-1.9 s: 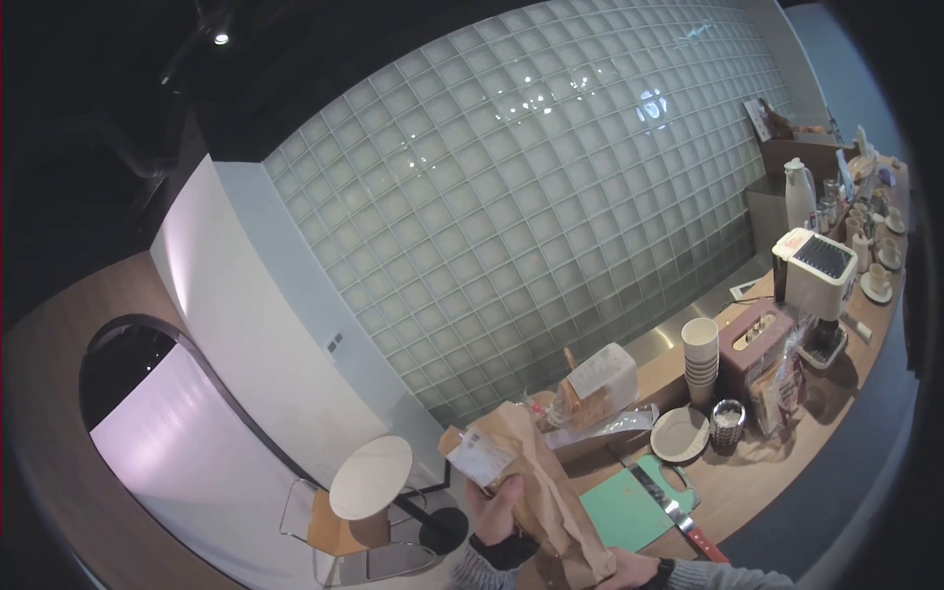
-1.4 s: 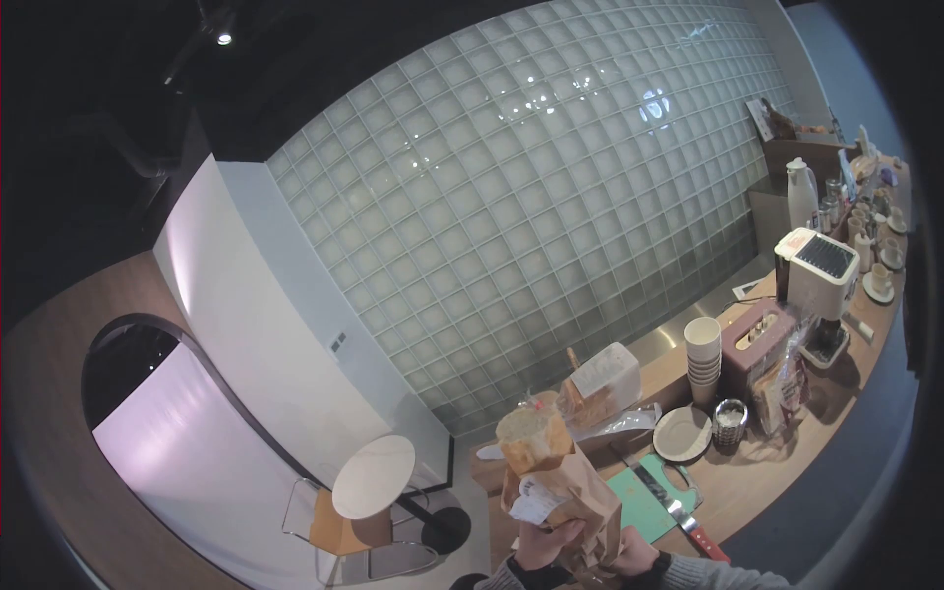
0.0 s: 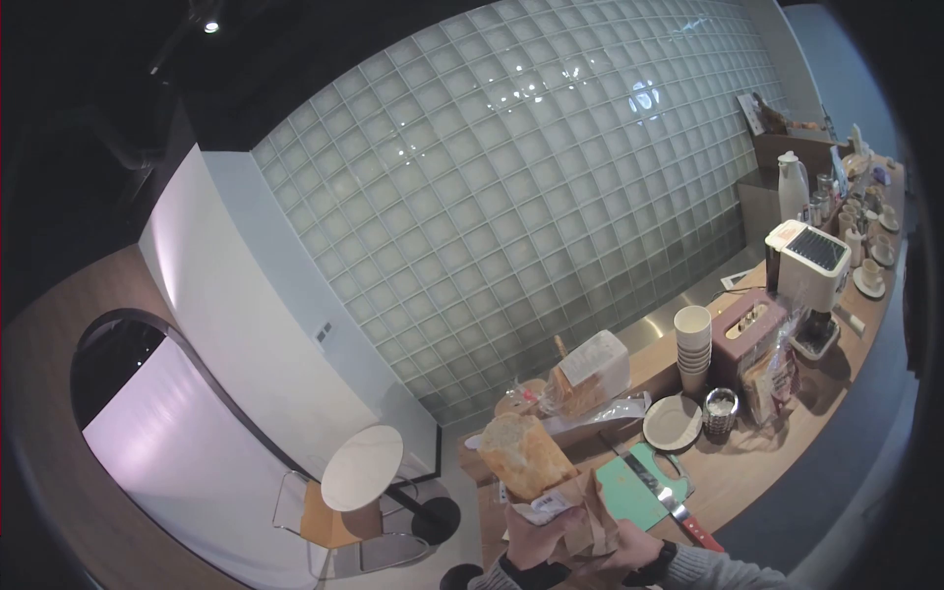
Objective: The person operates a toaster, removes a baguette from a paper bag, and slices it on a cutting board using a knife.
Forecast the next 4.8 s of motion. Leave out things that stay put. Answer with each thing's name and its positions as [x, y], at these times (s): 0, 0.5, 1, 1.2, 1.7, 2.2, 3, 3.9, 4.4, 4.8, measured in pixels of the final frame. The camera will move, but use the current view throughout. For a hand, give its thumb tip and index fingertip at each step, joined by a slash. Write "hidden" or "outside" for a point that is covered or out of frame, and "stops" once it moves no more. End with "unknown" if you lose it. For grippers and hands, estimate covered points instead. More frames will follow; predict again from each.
baguette: [527, 459] [512, 460] [540, 506] [475, 493] [591, 509] stops
brown paper baguette bag: [575, 519] [540, 532] [509, 575] [444, 560] [541, 552] [467, 546] [478, 544] [483, 542] [485, 540] [489, 537]
bread knife with red handle: [665, 497] [665, 497] [660, 483] [662, 485] [668, 491] [675, 512] [698, 506] [660, 528] [642, 517] [651, 532]
left hand: [580, 506]/[539, 469] [580, 530]/[544, 485] [516, 548]/[506, 511] [461, 539]/[444, 496] [564, 541]/[559, 512] [572, 545]/[561, 506] [575, 540]/[561, 506] [582, 534]/[564, 506] stops
right hand: [575, 561]/[575, 528] [555, 572]/[551, 550] [695, 541]/[706, 531] [698, 545]/[704, 534] [703, 556]/[709, 560] [697, 576]/[704, 576] [691, 589]/outside [662, 577]/outside [662, 569]/outside [668, 578]/outside

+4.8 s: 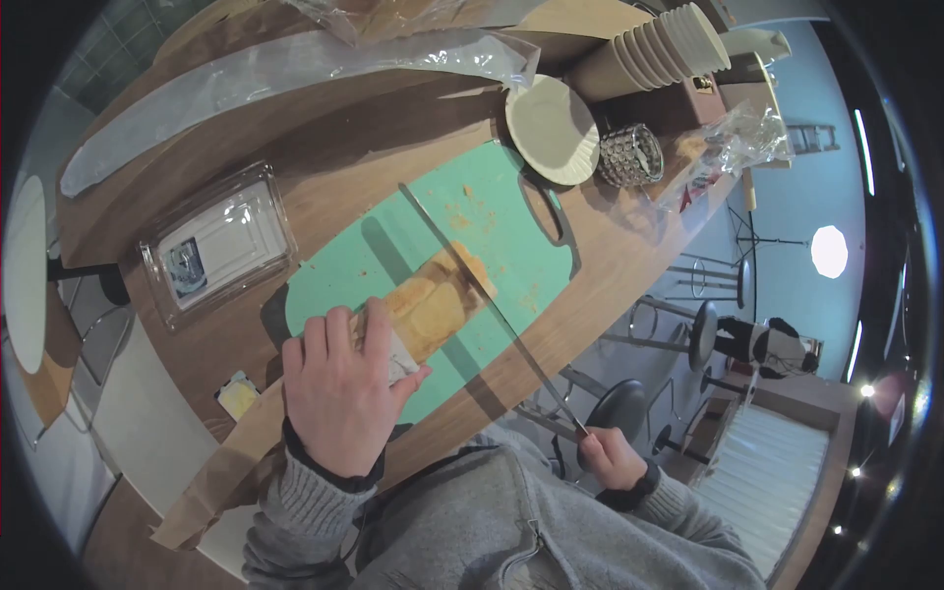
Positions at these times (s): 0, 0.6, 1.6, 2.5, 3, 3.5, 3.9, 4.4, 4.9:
bread knife with red handle: [506, 326] [512, 333] [475, 301] [480, 313] [468, 299] [486, 319] [486, 320] [482, 300] [477, 299]
right hand: [583, 438]/[588, 460] [585, 440]/[592, 464] [550, 420]/[563, 447] [556, 427]/[566, 453] [546, 418]/[556, 448] [554, 436]/[562, 462] [549, 430]/[561, 457] [543, 420]/[551, 448] [534, 418]/[541, 450]

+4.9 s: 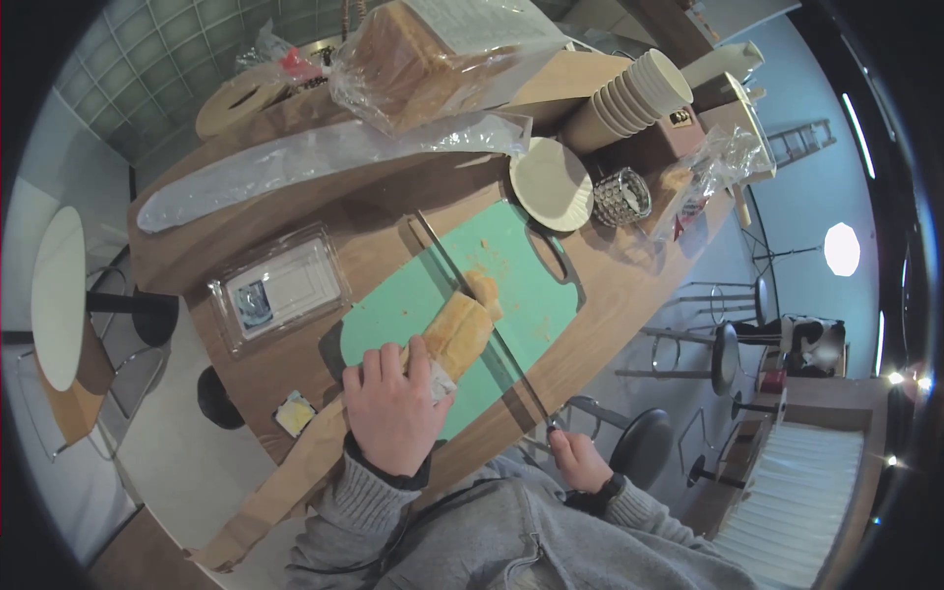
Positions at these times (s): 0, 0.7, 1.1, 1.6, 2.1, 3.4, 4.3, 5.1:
baguette: [456, 336] [455, 333] [463, 341] [460, 339] [464, 347] [460, 343] [472, 348] [449, 345]
brown paper baguette bag: [291, 479] [285, 481] [286, 479] [295, 486] [306, 484] [305, 490] [293, 518] [417, 444]
bread knife with red handle: [497, 332] [495, 327] [498, 334] [487, 327] [480, 341] [471, 327] [488, 352] [508, 356]
thin baguette slice: [485, 292] [485, 292] [485, 292] [485, 292] [485, 292] [485, 292] [564, 320] [526, 310]
left hand: [442, 387]/[414, 347] [445, 388]/[414, 347] [442, 396]/[422, 355] [444, 385]/[419, 352] [450, 390]/[428, 355] [458, 387]/[431, 350] [462, 386]/[418, 359] [442, 401]/[405, 353]
right hand: [552, 432]/[562, 463] [555, 428]/[568, 465] [557, 437]/[567, 467] [548, 418]/[559, 449] [554, 432]/[565, 459] [543, 418]/[555, 447] [560, 440]/[569, 465] [567, 449]/[572, 472]

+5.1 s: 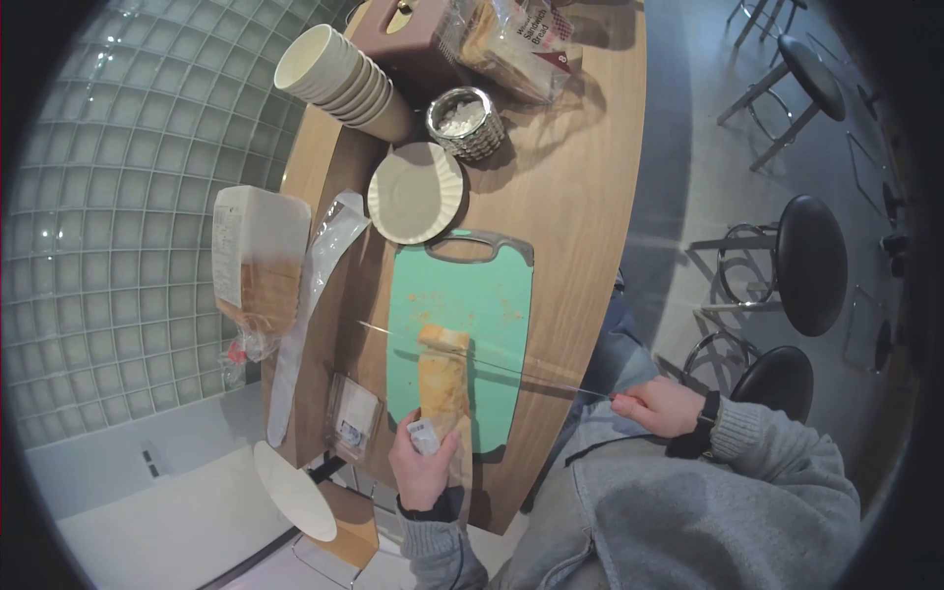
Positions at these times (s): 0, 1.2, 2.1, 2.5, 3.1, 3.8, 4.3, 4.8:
brown paper baguette bag: [454, 469] [393, 520] [394, 518] [394, 519] [381, 524] [390, 527] [392, 517] [393, 519]
bread knife with red handle: [490, 363] [495, 364] [505, 358] [528, 348] [508, 338] [504, 364] [491, 365] [464, 367]
thin baguette slice: [444, 341] [416, 346] [416, 346] [438, 337] [436, 303] stops
left hand: [455, 432]/[418, 414] [430, 440]/[433, 417] [440, 440]/[434, 419] [441, 447]/[432, 419] [442, 433]/[403, 411] [463, 422]/[402, 409] [458, 416]/[410, 404] [461, 413]/[411, 406]
right hand: [612, 404]/[648, 415] [607, 400]/[646, 415] [611, 396]/[648, 410] [635, 392]/[668, 409] [613, 397]/[648, 412] [613, 418]/[648, 425] [595, 419]/[633, 427] [570, 409]/[611, 419]

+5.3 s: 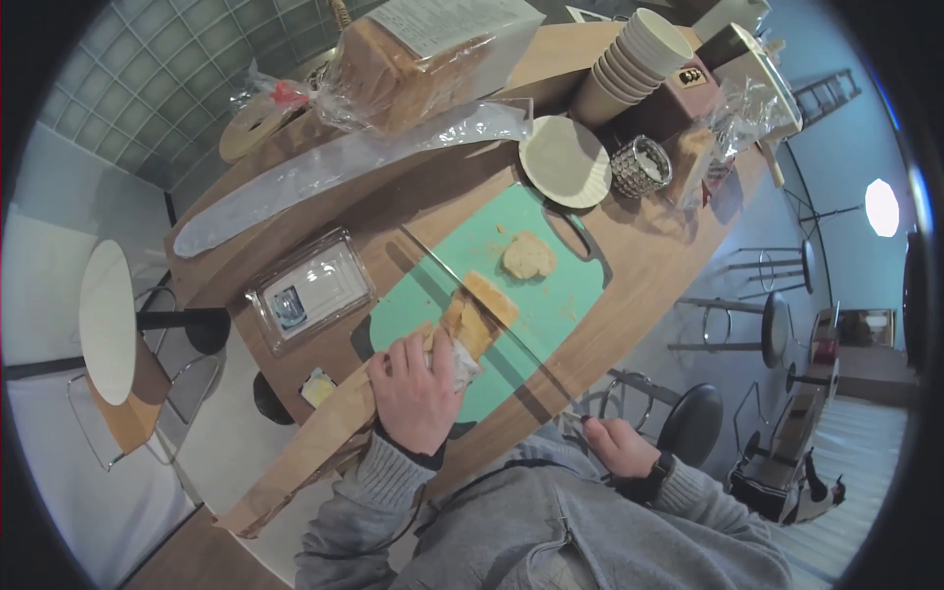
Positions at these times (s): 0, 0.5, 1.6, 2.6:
bread knife with red handle: [504, 327] [489, 325] [521, 345] [488, 324]
right hand: [586, 422]/[604, 452] [572, 415]/[587, 443] [589, 434]/[602, 459] [567, 419]/[581, 447]

